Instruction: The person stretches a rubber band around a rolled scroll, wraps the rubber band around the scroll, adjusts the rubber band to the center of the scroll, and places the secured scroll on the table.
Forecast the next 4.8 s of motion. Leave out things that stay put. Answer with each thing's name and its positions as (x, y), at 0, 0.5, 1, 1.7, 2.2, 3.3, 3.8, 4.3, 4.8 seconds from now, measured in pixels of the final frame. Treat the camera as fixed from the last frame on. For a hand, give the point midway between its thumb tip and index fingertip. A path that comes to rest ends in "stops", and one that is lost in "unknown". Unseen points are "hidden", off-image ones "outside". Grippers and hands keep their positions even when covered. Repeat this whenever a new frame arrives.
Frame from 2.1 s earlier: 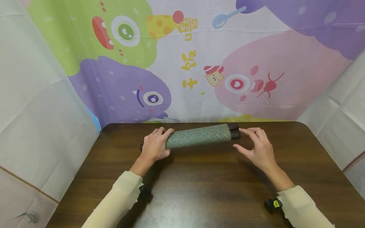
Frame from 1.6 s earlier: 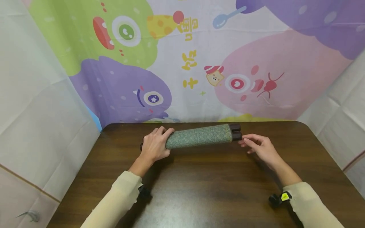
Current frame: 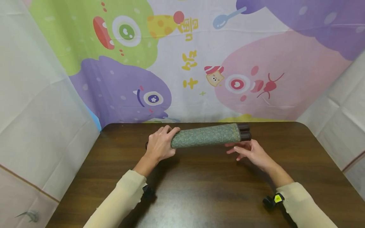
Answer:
rolled green patterned scroll: (200, 137) (199, 137) (196, 133) (195, 134) stops
thin yellow rubber band: (239, 134) (237, 134) (236, 131) (233, 134) (231, 133) stops
left hand: (175, 136) (174, 136) (172, 133) stops
right hand: (226, 144) (226, 146) (227, 145) (226, 146) (225, 147) (224, 153) stops

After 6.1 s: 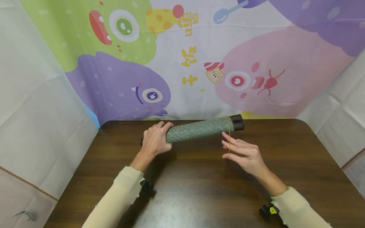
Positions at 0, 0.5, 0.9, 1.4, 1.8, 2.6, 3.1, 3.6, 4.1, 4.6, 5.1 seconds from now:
thin yellow rubber band: (230, 136) (229, 136) (232, 133) (234, 134) (234, 135) (232, 134) (232, 132) (234, 131) (232, 132) (231, 131) (233, 128)
right hand: (220, 148) (219, 144) (226, 135) (223, 136) (222, 136) (223, 133) (225, 130) (228, 127) (225, 128) (225, 131) (231, 126)

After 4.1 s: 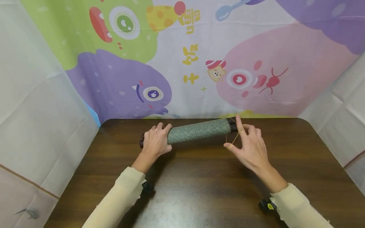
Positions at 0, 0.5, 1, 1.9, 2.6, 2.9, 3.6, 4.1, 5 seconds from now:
thin yellow rubber band: (234, 131) (233, 130) (234, 127) (234, 121) (234, 121) (234, 122) (236, 127) (237, 129) (238, 138)
right hand: (226, 127) (227, 130) (232, 125) (238, 122) (236, 122) (235, 126) (234, 130) (235, 129) (236, 133)

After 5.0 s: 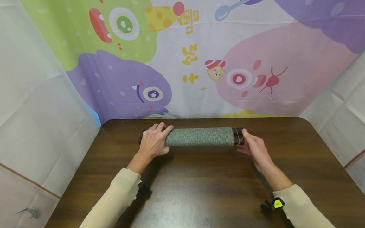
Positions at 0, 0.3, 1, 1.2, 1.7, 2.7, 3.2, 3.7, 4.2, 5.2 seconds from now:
rolled green patterned scroll: (192, 137) (193, 139) (192, 142) (192, 143) (192, 143) (192, 145) (193, 146) stops
thin yellow rubber band: (238, 137) (239, 141) (239, 144) (239, 145) (239, 145) (240, 146) (239, 150) (239, 152) (240, 155) (240, 156)
right hand: (236, 133) (234, 134) (233, 133) (234, 133) (235, 134) (233, 131) (229, 136) (229, 140) (226, 140) (224, 143)

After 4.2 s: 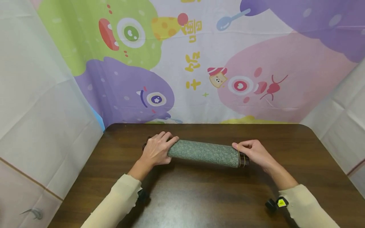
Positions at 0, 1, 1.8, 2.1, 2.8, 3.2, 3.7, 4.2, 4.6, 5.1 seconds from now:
rolled green patterned scroll: (196, 152) (195, 152) (196, 152) (196, 153) (197, 153) (196, 153) (196, 154) (196, 153) (191, 149) (188, 145)
thin yellow rubber band: (242, 160) (242, 161) (242, 162) (242, 162) (243, 163) (242, 163) (242, 163) (242, 161) (236, 153) (233, 142)
right hand: (228, 145) (226, 147) (227, 148) (226, 148) (228, 149) (229, 148) (229, 148) (231, 145) (237, 142) (238, 141)

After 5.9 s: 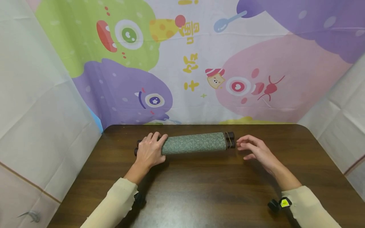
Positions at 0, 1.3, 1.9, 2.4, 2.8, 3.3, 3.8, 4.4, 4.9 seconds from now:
thin yellow rubber band: (229, 140) (232, 147) (232, 149) (232, 148) (232, 146) (230, 142) (229, 141) stops
right hand: (234, 141) (229, 145) stops

